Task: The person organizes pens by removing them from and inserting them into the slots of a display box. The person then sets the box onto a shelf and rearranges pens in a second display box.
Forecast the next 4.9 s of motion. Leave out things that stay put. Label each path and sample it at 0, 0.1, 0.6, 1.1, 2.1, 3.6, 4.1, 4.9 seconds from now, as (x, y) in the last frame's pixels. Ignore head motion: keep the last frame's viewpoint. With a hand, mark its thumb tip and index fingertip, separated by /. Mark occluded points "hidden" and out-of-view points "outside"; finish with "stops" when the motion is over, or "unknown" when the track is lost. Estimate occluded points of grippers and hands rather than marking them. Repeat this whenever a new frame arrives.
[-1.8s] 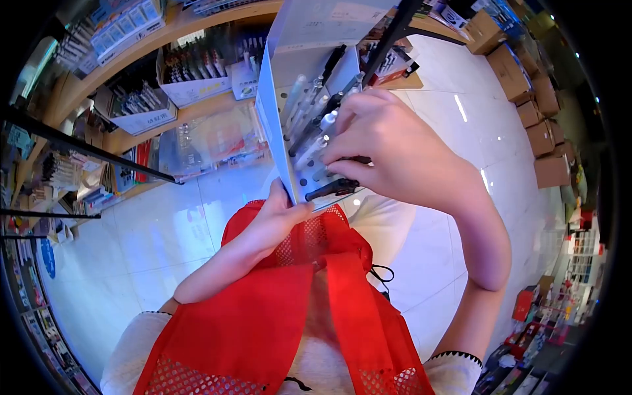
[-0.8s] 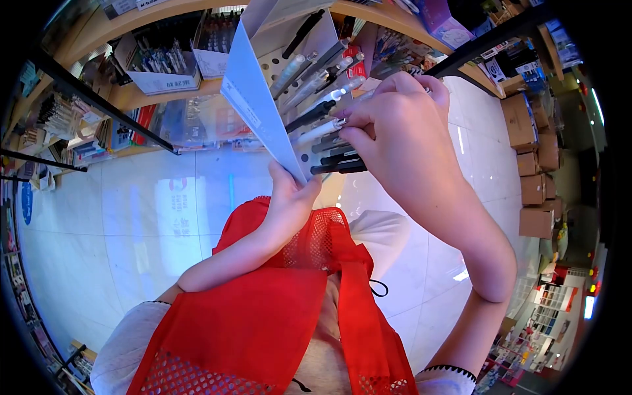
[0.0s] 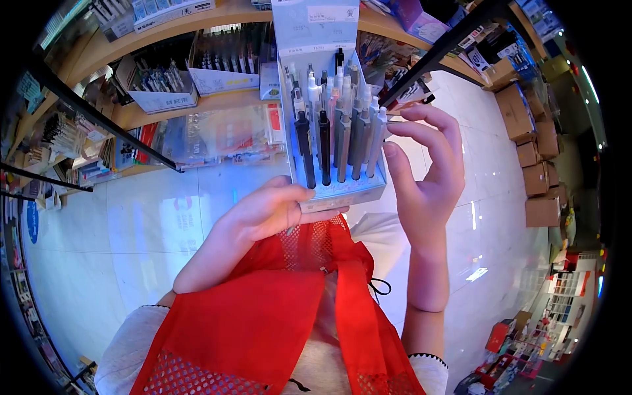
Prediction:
light blue M&G pen display box: (328, 111) (338, 116) (391, 147) (403, 164) (377, 157) (371, 146) (380, 157) (370, 159)
grey mechanical pencil: hidden hidden hidden hidden (479, 208) (480, 237) (471, 234) (458, 230)
left hand: (314, 193)/(334, 176) (317, 199)/(336, 182) (330, 250)/(344, 206) (324, 259)/(347, 212) (327, 241)/(336, 210) (314, 238)/(320, 198) (321, 241)/(327, 204) (314, 241)/(318, 201)
right hand: (384, 147)/(395, 130) (394, 153)/(406, 139) (452, 179)/(458, 171) (459, 183)/(462, 177) (536, 230)/(534, 200) (536, 277)/(538, 253) (407, 229)/(412, 212) (435, 217)/(433, 202)

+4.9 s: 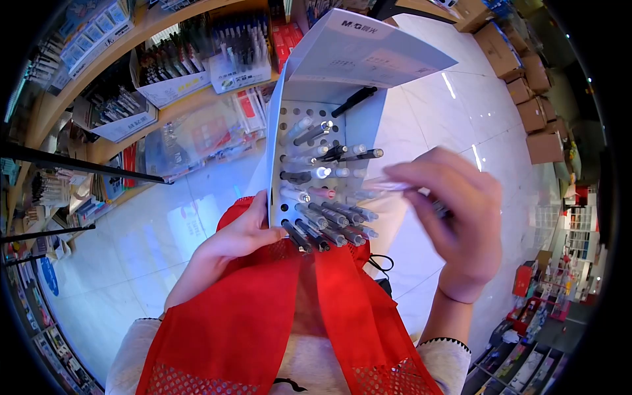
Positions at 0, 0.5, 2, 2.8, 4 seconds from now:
light blue M&G pen display box: (331, 128) (324, 128) (307, 125) (305, 130) (298, 123)
grey mechanical pencil: (439, 207) hidden (427, 148) (414, 151) (427, 146)
pink mechanical pencil: (321, 194) (331, 188) (325, 175) (340, 177) (352, 166)
left hand: (285, 234)/(285, 188) (289, 230)/(283, 186) (286, 219)/(273, 184) (283, 220)/(276, 185) (281, 199)/(263, 172)
right hand: (406, 192)/(395, 175) (359, 201)/(349, 188) (358, 180)/(341, 176) (365, 187)/(347, 184) (360, 175)/(351, 167)

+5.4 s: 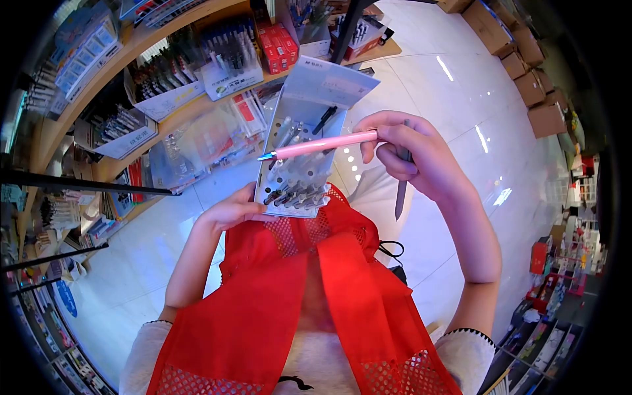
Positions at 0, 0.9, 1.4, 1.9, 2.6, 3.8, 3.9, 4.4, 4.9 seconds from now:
light blue M&G pen display box: (306, 138) (313, 177) (322, 181) stops
grey mechanical pencil: (402, 186) (440, 168) (362, 137) (307, 120) (320, 96) (316, 103) (318, 104) (322, 99) (325, 104)
pink mechanical pencil: (321, 145) (405, 118) (251, 119) (258, 107) (261, 102) (260, 104) (261, 103) (265, 99) (292, 76)
translucent grey pen: hidden hidden (226, 173) (187, 156) (227, 124) (233, 124) (235, 123) (234, 122) (248, 153)
left hand: (266, 209)/(274, 181) (243, 214)/(266, 192) (253, 209)/(255, 192) (197, 140)/(201, 136) (241, 96)/(256, 96) (248, 95)/(263, 96) (249, 93)/(264, 96) (252, 92)/(268, 90) (267, 140)/(274, 129)
right hand: (384, 130)/(358, 131) (452, 122)/(425, 115) (277, 108)/(267, 109) (289, 99)/(280, 98) (296, 91)/(293, 87) (298, 96)/(297, 88) (297, 98)/(296, 88) (299, 91)/(296, 85) (337, 64)/(327, 63)

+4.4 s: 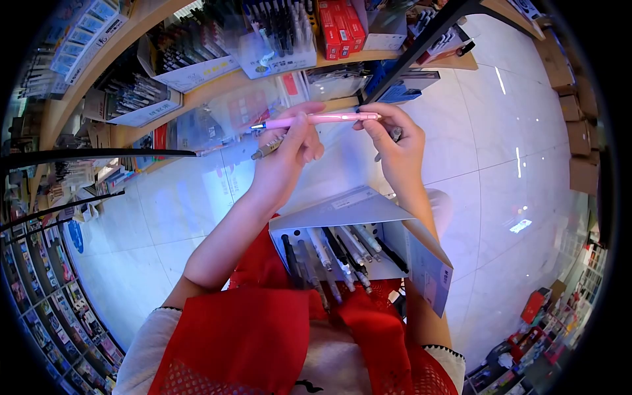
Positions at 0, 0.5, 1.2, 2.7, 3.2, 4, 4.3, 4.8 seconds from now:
light blue M&G pen display box: (357, 245) (357, 245) (357, 208) (193, 151) (204, 123) (465, 222) (458, 240) (445, 200)
grey mechanical pencil: (390, 140) (392, 147) (555, 186) hidden outside (477, 371) (443, 346) (437, 283)
pink mechanical pencil: (316, 119) (360, 98) (590, 169) outside outside hidden hidden hidden
translucent grey pen: (269, 149) (282, 183) (255, 212) hidden hidden (333, 280) (338, 295) (332, 261)
left hand: (299, 112)/(322, 109) (308, 173)/(319, 157) (278, 208)/(288, 196) (205, 236)/(195, 209) (197, 209)/(199, 183) (355, 260)/(363, 222) (358, 275)/(366, 243) (352, 245)/(352, 212)
right hand: (364, 119)/(361, 109) (423, 98)/(409, 90) unknown

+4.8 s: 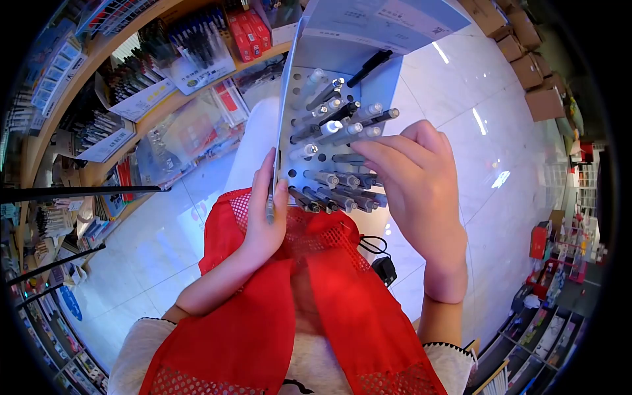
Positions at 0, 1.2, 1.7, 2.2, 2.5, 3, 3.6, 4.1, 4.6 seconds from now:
light blue M&G pen display box: (341, 104) (318, 103) (308, 97) (301, 90) (300, 85) (305, 79) (310, 85) (327, 85) (318, 89)
translucent grey pen: (271, 205) (265, 201) (261, 195) (257, 196) (253, 193) (251, 189) (244, 193) (260, 187) (257, 189)
black mechanical pencil: (306, 133) (306, 133) (306, 133) (306, 133) (306, 133) (306, 133) (306, 133) (284, 109) (341, 101)
left hand: (282, 183)/(274, 154) (273, 180)/(257, 148) (267, 177)/(251, 149) (263, 175)/(246, 148) (260, 174)/(245, 148) (259, 171)/(251, 146) (262, 174)/(273, 159) (270, 172)/(267, 146) (270, 172)/(256, 143)
right hand: (380, 175)/(368, 153) (330, 185)/(325, 175) (346, 158)/(341, 145) (316, 147)/(319, 137) (313, 141)/(313, 131) (322, 104)/(323, 98) (359, 70)/(358, 63) (301, 96)/(293, 89) (393, 108)/(382, 87)

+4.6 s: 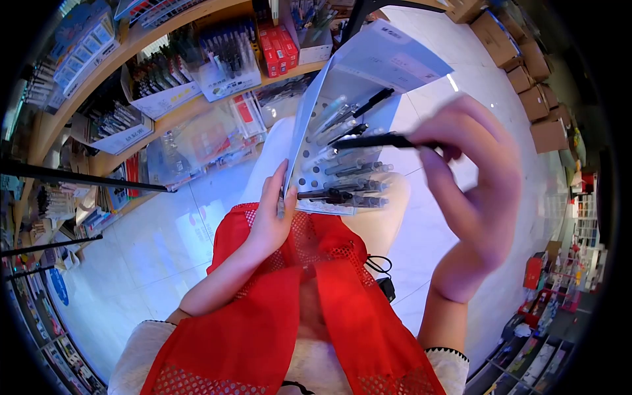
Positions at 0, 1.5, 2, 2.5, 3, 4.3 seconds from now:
light blue M&G pen display box: (348, 118) (340, 110) (341, 104) (331, 100) (336, 95) (322, 100)
black mechanical pencil: (385, 142) (317, 180) (317, 177) (307, 176) (303, 169) (304, 169)
black mechanical pencil with clip: (373, 102) (373, 102) (373, 102) (373, 102) (373, 102) (367, 143)
left hand: (295, 190)/(284, 161) (292, 191)/(278, 157) (291, 192)/(277, 159) (286, 188)/(272, 157) (288, 187)/(277, 161) (281, 184)/(266, 155)
right hand: (427, 155)/(424, 140) (336, 208)/(311, 187) (344, 191)/(348, 185) (345, 189)/(342, 176) (335, 164)/(327, 153) (416, 146)/(403, 120)

